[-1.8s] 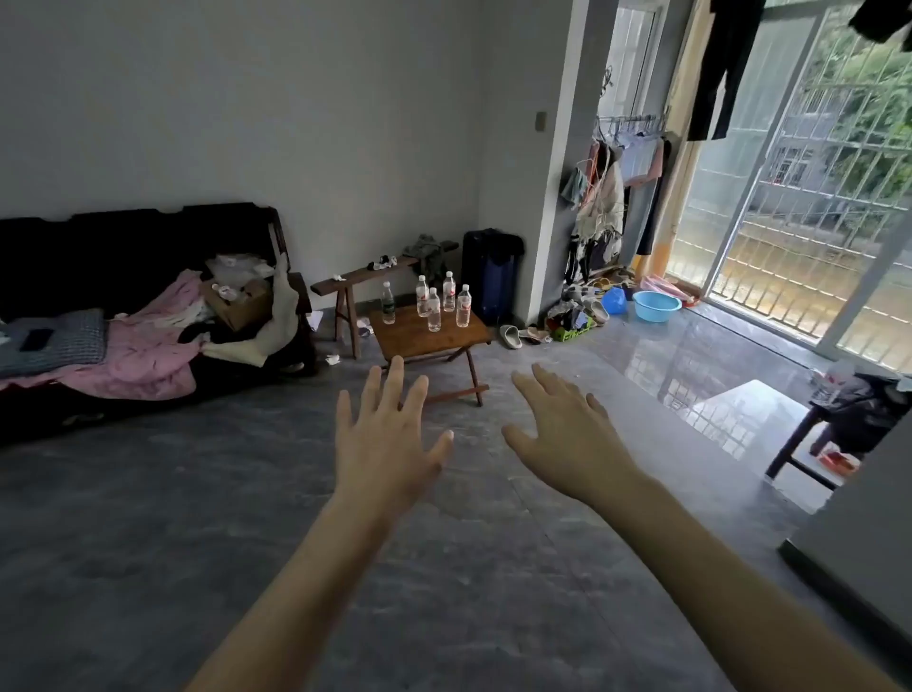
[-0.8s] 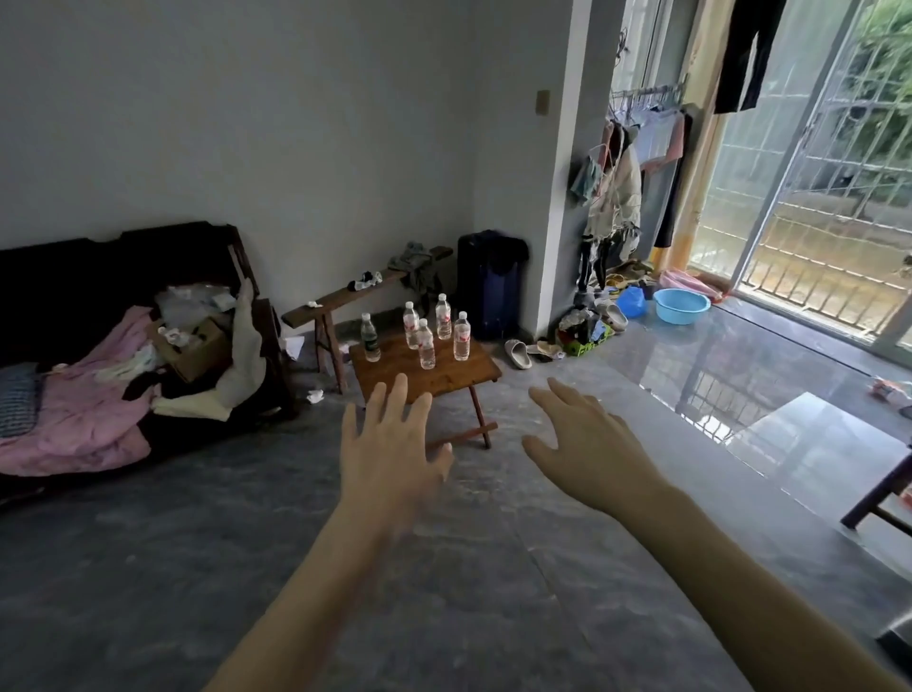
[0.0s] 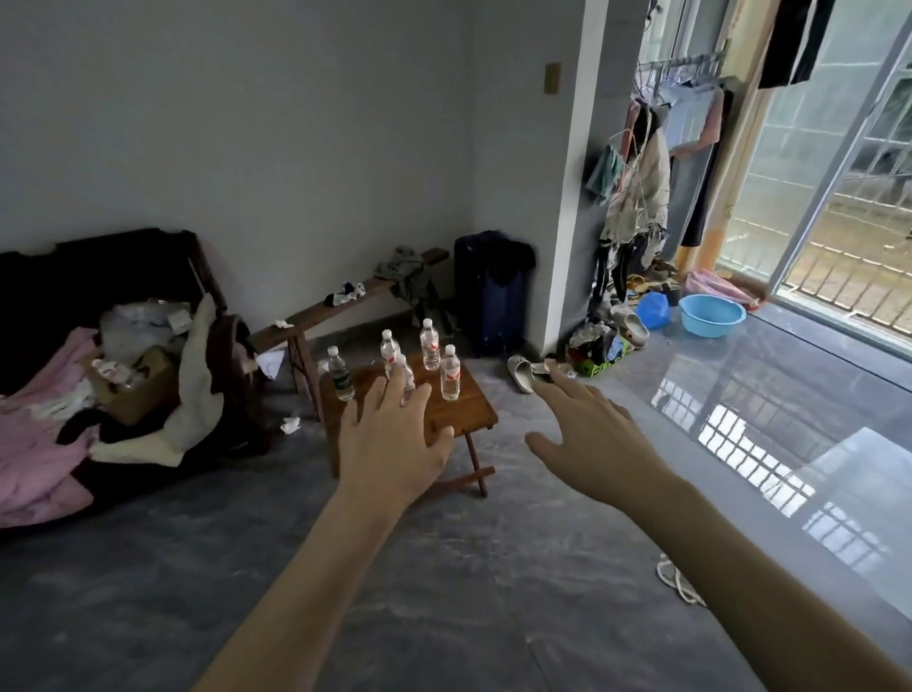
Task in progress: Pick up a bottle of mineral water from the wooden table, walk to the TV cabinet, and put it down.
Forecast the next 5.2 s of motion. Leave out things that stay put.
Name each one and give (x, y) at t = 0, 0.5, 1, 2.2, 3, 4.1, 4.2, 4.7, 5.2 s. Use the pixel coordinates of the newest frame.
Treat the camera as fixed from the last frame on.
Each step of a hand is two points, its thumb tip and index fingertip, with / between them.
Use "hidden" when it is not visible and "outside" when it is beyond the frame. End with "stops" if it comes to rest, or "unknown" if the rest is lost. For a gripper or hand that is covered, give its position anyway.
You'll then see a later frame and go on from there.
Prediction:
clear water bottle with white cap and red label: (450, 374) (450, 374) (450, 374) (450, 374) (450, 374) (455, 277) (458, 256) (489, 177) (526, 139)
left hand: (448, 421)/(426, 374) (464, 316)/(446, 293) (476, 280)/(458, 261) (440, 303)/(427, 289) (459, 367)/(446, 349) (463, 273)/(451, 257) (467, 253)/(455, 236) (498, 168)/(491, 151) (532, 129)/(533, 118)
right hand: (526, 432)/(529, 377) (507, 318)/(510, 288) (521, 262)/(516, 243) (458, 273)/(455, 269) (461, 352)/(453, 351) (468, 290)/(458, 307) (471, 274)/(460, 292) (502, 206)/(487, 224) (542, 179)/(522, 194)

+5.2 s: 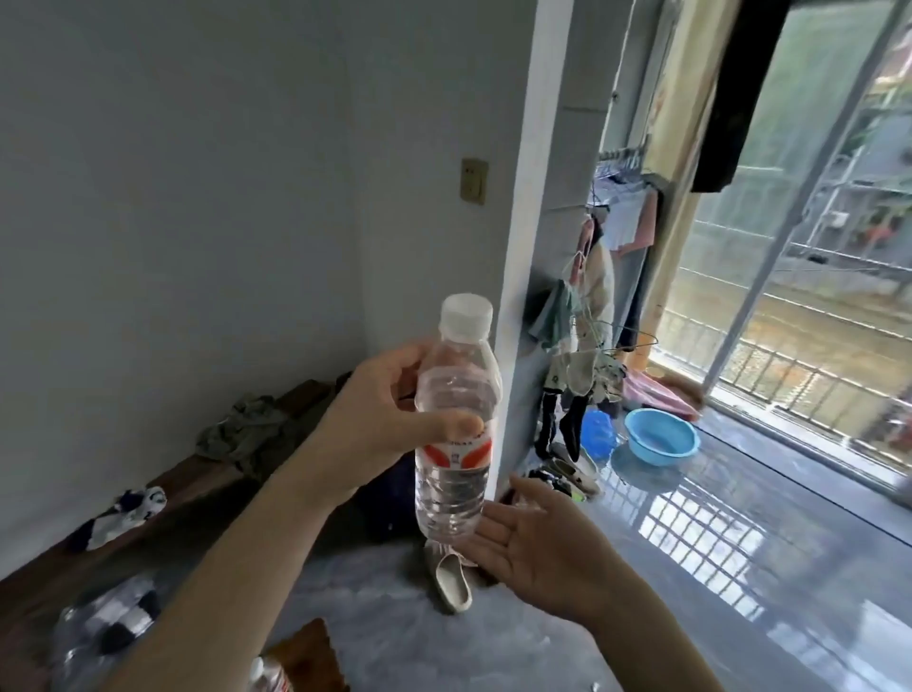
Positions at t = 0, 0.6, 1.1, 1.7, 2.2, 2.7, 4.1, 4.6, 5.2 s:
clear water bottle with white cap and red label: (456, 424) outside hidden hidden hidden hidden hidden hidden hidden
left hand: (478, 431)/(473, 363) outside unknown
right hand: (499, 483)/(448, 516) outside unknown

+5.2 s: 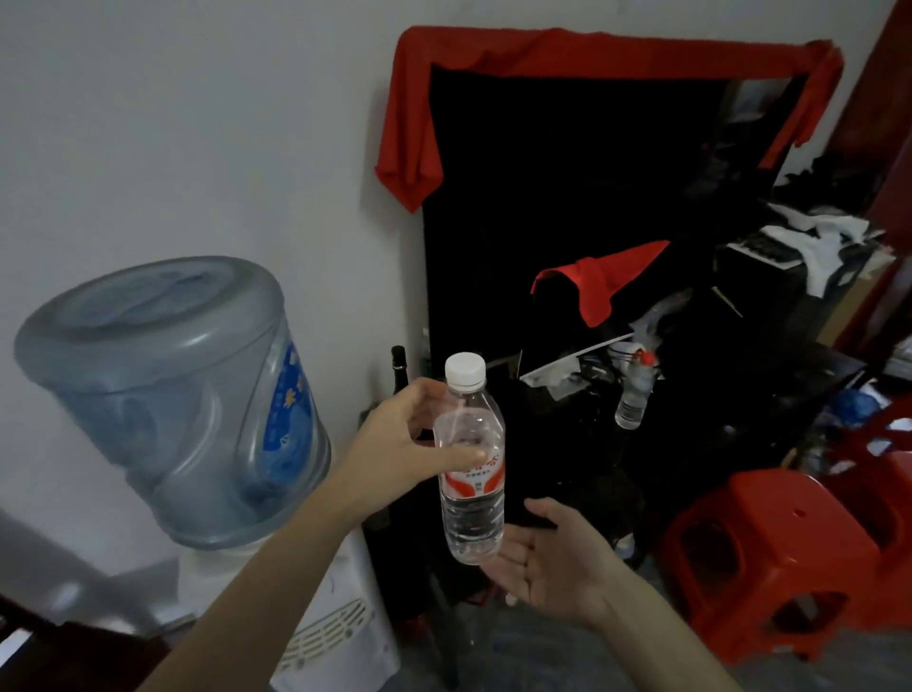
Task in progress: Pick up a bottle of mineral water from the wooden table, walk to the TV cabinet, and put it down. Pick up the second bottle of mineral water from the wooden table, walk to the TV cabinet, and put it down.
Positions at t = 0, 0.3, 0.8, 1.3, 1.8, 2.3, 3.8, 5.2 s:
clear water bottle with white cap and red label: (470, 462) (472, 377) (477, 392) (479, 419) (489, 418) (497, 404) hidden hidden
left hand: (483, 459)/(466, 397) (486, 379)/(475, 335) (485, 396)/(476, 368) (489, 423)/(476, 403) (499, 427)/(488, 400) (472, 395)/(460, 365) unknown
right hand: (516, 506)/(476, 538) (506, 433)/(480, 452) (497, 432)/(480, 448) (502, 434)/(487, 444) (501, 415)/(491, 421) (502, 356)/(495, 361) unknown

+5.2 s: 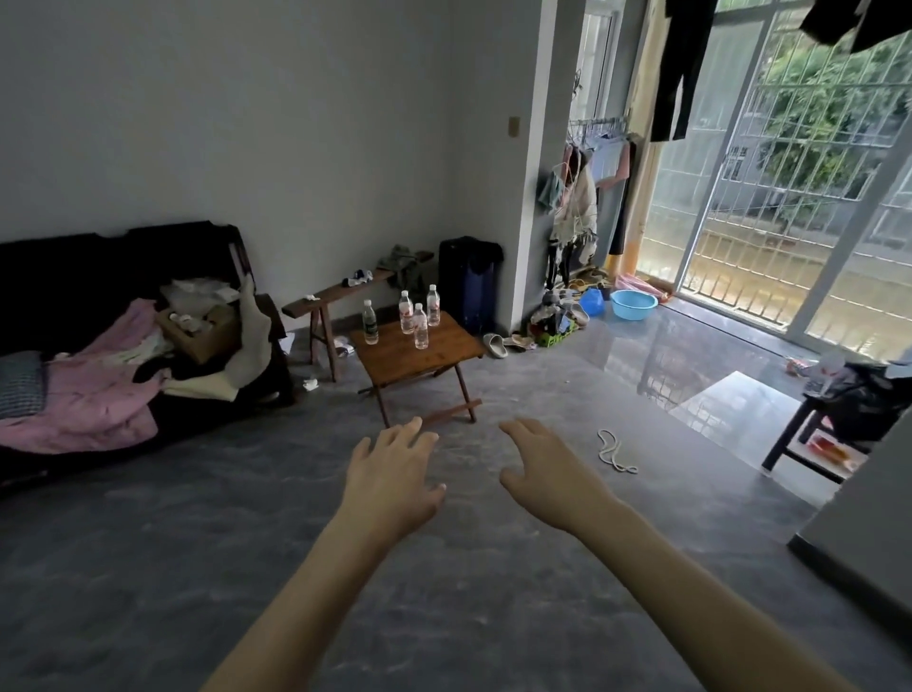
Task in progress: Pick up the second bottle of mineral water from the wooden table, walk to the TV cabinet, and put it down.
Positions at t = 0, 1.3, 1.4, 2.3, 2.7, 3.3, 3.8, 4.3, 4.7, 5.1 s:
clear water bottle with white cap and red label: (420, 327) (420, 327) (420, 327) (420, 327) (420, 327) (420, 327) (424, 327) (416, 304) (420, 257) (432, 200)
left hand: (447, 480)/(436, 424) (433, 281)/(423, 260) (431, 278)/(423, 260) (418, 258)/(410, 250) (409, 264)/(404, 258) (417, 308)/(407, 305) (428, 323)/(420, 317) (421, 299)/(413, 296) (425, 256)/(418, 244) (438, 198)/(433, 189)
right hand: (504, 467)/(500, 419) (457, 271)/(453, 267) (456, 271)/(452, 266) (441, 254)/(437, 256) (432, 260)/(428, 261) (425, 291)/(420, 293) (428, 332)/(426, 332) (435, 328)/(429, 328) (429, 279)/(422, 281) (442, 226)/(431, 230)

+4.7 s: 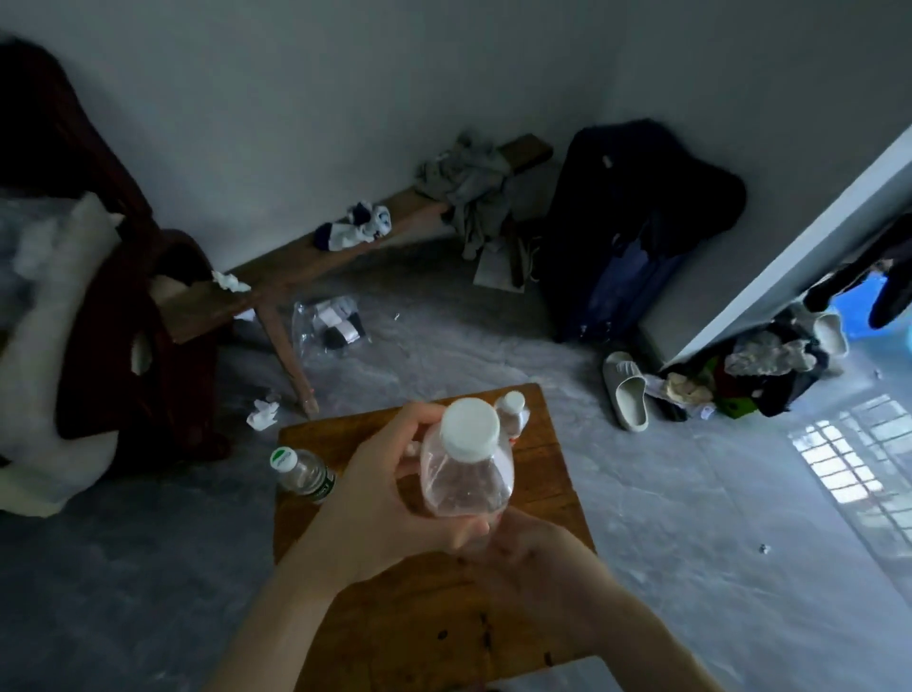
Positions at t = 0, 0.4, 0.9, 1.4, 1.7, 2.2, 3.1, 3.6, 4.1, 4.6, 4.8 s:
clear water bottle with white cap and red label: (466, 472) (699, 284) hidden hidden hidden hidden hidden hidden hidden hidden hidden
left hand: (484, 526)/(468, 422) (859, 370)/(791, 96) unknown
right hand: (488, 568)/(460, 535) (665, 465)/(568, 411) unknown

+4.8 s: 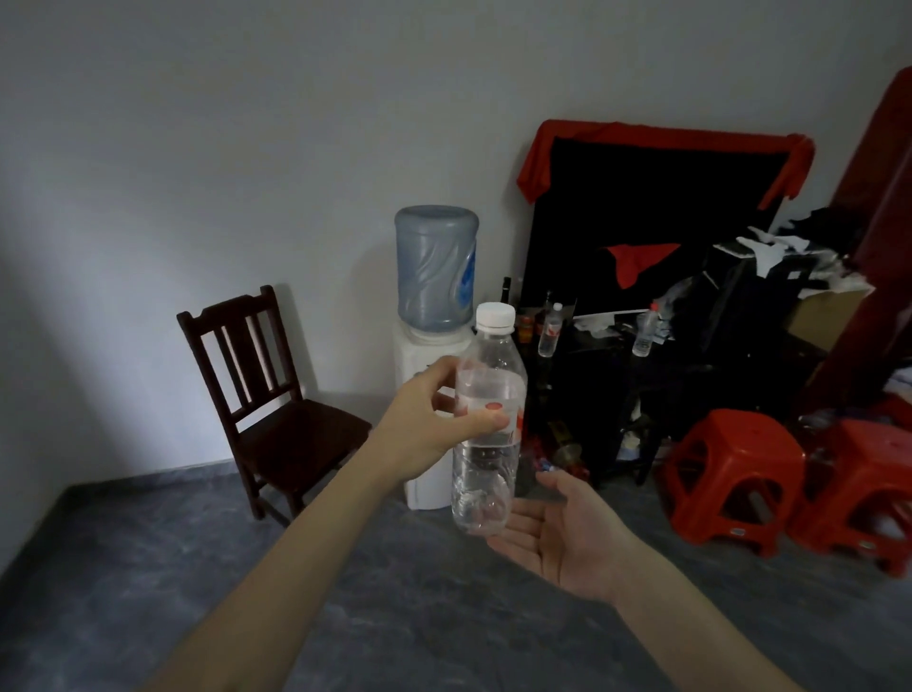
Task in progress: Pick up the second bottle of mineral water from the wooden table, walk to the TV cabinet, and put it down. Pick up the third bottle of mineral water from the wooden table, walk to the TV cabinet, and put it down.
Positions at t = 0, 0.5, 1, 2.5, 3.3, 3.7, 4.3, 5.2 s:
clear water bottle with white cap and red label: (487, 421) (519, 331) (543, 283) (527, 298) (524, 324) stops
left hand: (504, 414)/(488, 371) (528, 320)/(521, 305) (545, 283)/(545, 271) (533, 302)/(526, 293) (531, 325)/(524, 319) (525, 322)/(516, 306) (525, 294)/(520, 278) (436, 294)/(411, 279)
right hand: (527, 475)/(482, 512) (540, 386)/(509, 406) (553, 327)/(533, 339) (532, 327)/(525, 329) (533, 343)/(529, 348) (535, 328)/(532, 328) (542, 290)/(541, 289) (450, 281)/(432, 263)

